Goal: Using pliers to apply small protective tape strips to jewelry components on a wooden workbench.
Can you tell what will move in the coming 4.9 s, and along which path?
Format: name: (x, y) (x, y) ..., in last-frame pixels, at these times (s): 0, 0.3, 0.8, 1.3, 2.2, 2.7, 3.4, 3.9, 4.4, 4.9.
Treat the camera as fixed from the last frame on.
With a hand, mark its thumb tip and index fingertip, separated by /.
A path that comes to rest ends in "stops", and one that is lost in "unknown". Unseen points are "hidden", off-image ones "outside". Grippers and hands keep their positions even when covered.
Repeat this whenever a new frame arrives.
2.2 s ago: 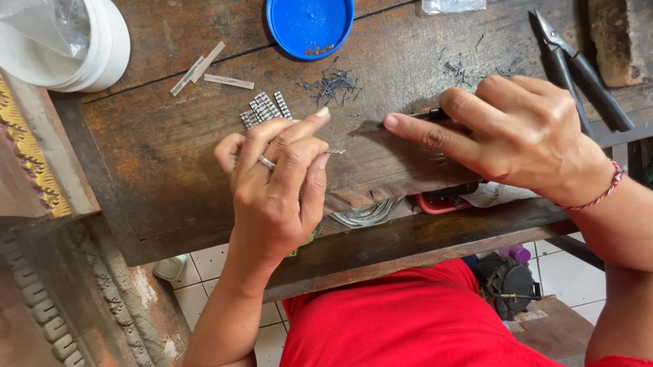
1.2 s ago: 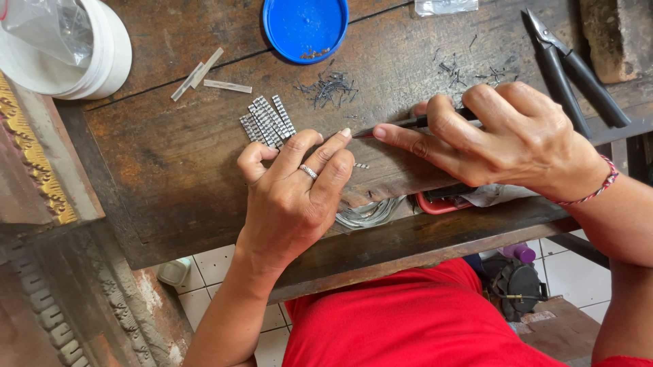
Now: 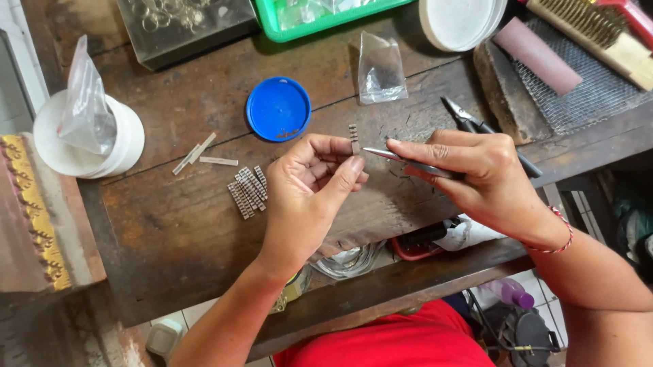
steel pliers with dark handles: (420, 166) (414, 168) (410, 172) (408, 174) (412, 157) (396, 161) (370, 149) (380, 156) (398, 154) (400, 156)
small slotted silver jewelry strip: (354, 140) (354, 145) (352, 149) (356, 156) (303, 178) (269, 177) (272, 166) (275, 158) (342, 175) (349, 176)
left hand: (360, 162)/(353, 154) (359, 165)/(352, 160) (356, 162)/(349, 165) (354, 166)/(353, 170) (300, 181)/(299, 182) (255, 180)/(257, 176) (256, 170)/(264, 168) (261, 159)/(270, 164) (316, 176)/(331, 181) (330, 171)/(338, 185)
right hand: (415, 167)/(392, 143) (412, 169)/(387, 146) (409, 172)/(384, 152) (412, 176)/(386, 155) (419, 137)/(395, 137) (398, 147)/(366, 156) (396, 137)/(332, 152) (404, 149)/(340, 155) (416, 154)/(360, 151) (403, 160)/(362, 150)

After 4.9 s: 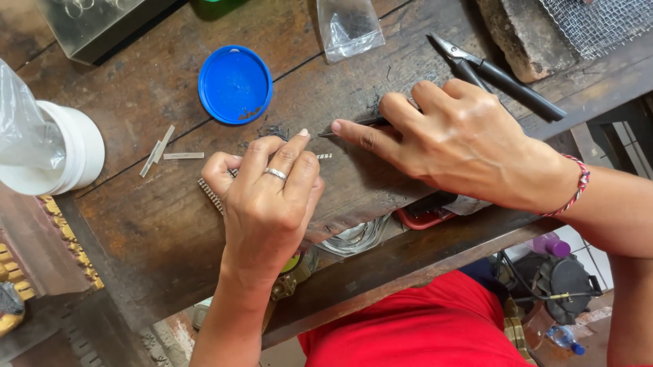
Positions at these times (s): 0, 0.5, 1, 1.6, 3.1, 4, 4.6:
steel pliers with dark handles: (380, 121) (376, 115) (374, 113) (393, 162) (413, 224) (397, 196) (393, 197)
small slotted silver jewelry strip: (320, 156) (327, 159) (308, 149) (273, 164) (328, 183) (336, 184) (337, 179)
left hand: (298, 153)/(309, 168) (309, 151)/(315, 174) (282, 150)/(297, 161) (280, 175)/(272, 182) (330, 192)/(324, 198) (343, 190)/(336, 197) (344, 186)/(334, 189)
right hand: (384, 126)/(334, 121) (371, 114)/(314, 115) (388, 119)/(330, 120) (387, 189)/(347, 146) (423, 233)/(395, 233) (412, 198)/(384, 166) (397, 200)/(380, 163)

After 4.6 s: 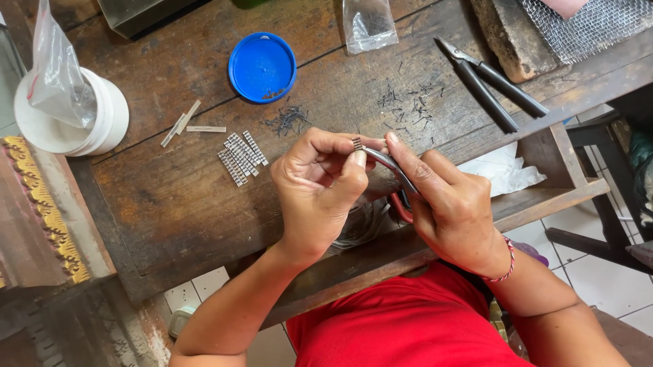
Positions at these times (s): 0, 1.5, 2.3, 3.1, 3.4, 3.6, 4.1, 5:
steel pliers with dark handles: (402, 174) (415, 170) (414, 170) (431, 188) (422, 163) (422, 164) (387, 139) (376, 122)
small slotted silver jewelry strip: (358, 147) (369, 138) (366, 139) (374, 155) (375, 143) (375, 143) (314, 130) (295, 150)
left hand: (363, 154)/(355, 155) (373, 156)/(371, 151) (370, 151)/(368, 148) (383, 167)/(387, 156) (379, 156)/(380, 143) (380, 156)/(379, 145) (319, 135)/(313, 133) (286, 148)/(295, 145)
right hand: (404, 179)/(393, 140) (433, 173)/(400, 135) (437, 178)/(404, 138) (420, 200)/(397, 181) (448, 162)/(416, 130) (454, 161)/(416, 132) (404, 130)/(368, 105) (391, 106)/(336, 122)

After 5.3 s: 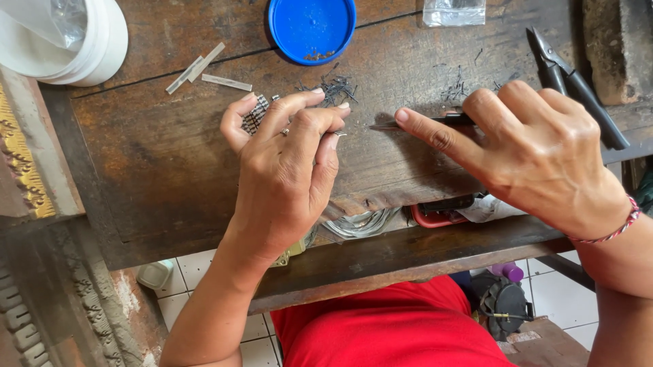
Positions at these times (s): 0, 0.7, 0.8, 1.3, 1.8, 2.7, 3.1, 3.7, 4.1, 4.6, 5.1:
steel pliers with dark handles: (445, 120) (432, 124) (432, 124) (444, 133) (508, 113) (477, 126) (471, 128) (475, 128) (476, 127) (473, 135) (498, 102)
small slotted silver jewelry strip: (339, 135) (359, 136) (358, 135) (334, 114) (396, 62) (413, 78) (410, 86) (408, 96) (409, 94) (410, 102) (342, 94)
left hand: (328, 133)/(341, 128) (344, 133)/(359, 123) (343, 133)/(359, 124) (333, 116)/(340, 111) (407, 83)/(404, 65) (421, 105)/(407, 106) (414, 110)/(404, 109) (413, 111)/(405, 113) (413, 117)/(403, 115) (414, 124)/(403, 118) (338, 100)/(329, 99)
right hand: (457, 108)/(393, 108) (439, 109)/(382, 107) (437, 106)/(382, 107) (452, 129)/(416, 105) (486, 124)/(476, 75) (469, 129)/(446, 87) (469, 134)/(445, 95) (484, 124)/(455, 91) (488, 124)/(455, 93) (482, 129)/(453, 100) (501, 101)/(486, 56)

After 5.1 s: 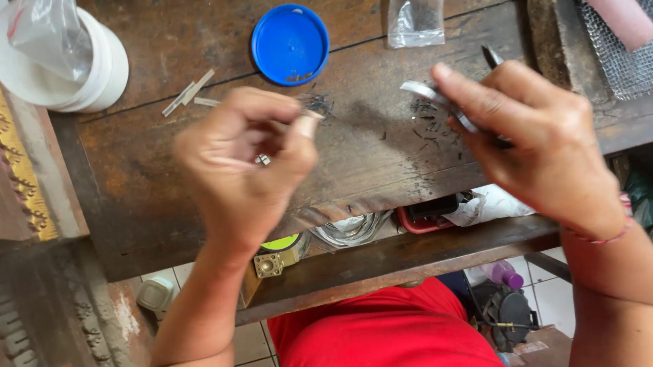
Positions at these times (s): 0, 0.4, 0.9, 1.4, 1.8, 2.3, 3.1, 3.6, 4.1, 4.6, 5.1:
steel pliers with dark handles: (457, 114) (425, 107) (398, 117) (397, 125) (438, 161) (426, 238) (415, 201) (430, 200) (433, 198) (431, 195) (428, 192)
small slotted silver jewelry strip: (311, 113) (223, 121) (224, 120) (226, 115) (332, 132) (392, 186) (370, 158) (368, 152) (382, 162) stops
left hand: (308, 119)/(301, 118) (223, 124)/(219, 133) (217, 122)/(214, 130) (211, 120)/(213, 128) (333, 150)/(324, 151) (395, 202)/(380, 200) (374, 172)/(365, 172) (371, 168)/(365, 168) (378, 178)/(379, 175) stops
right hand: (462, 113)/(440, 75) (461, 107)/(384, 101) (426, 115)/(355, 117) (437, 120)/(353, 122) (430, 186)/(401, 141) (444, 249)/(400, 230) (425, 205)/(410, 170) (429, 203)/(419, 168) (452, 195)/(420, 171) (450, 194)/(418, 169) (448, 183)/(418, 165)

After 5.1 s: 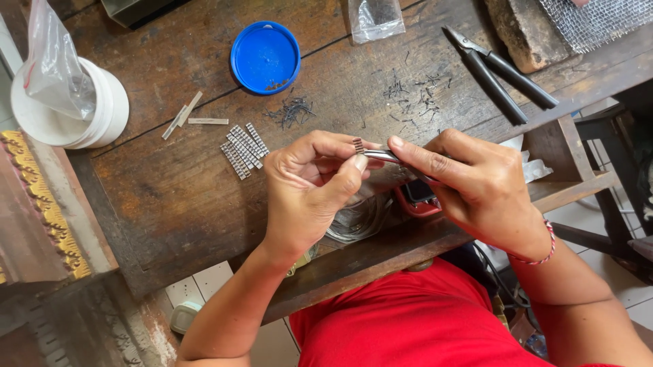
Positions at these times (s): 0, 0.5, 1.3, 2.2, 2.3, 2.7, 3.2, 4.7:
steel pliers with dark handles: (412, 168) (414, 170) (410, 174) (422, 173) (417, 171) (405, 169) (391, 148) (386, 117)
small slotted silver jewelry strip: (359, 147) (364, 142) (358, 139) (356, 148) (355, 146) (350, 143) (332, 134) (309, 129)
left hand: (363, 161)/(359, 158) (371, 162)/(368, 158) (364, 156)/(363, 149) (366, 161)/(363, 150) (366, 161)/(361, 150) (363, 157)/(351, 151) (340, 148)/(335, 141) (302, 140)/(306, 136)
right hand: (431, 158)/(396, 144) (436, 166)/(400, 147) (433, 170)/(400, 146) (433, 171)/(403, 146) (435, 161)/(404, 142) (429, 167)/(398, 142) (423, 136)/(378, 123) (396, 109)/(344, 118)

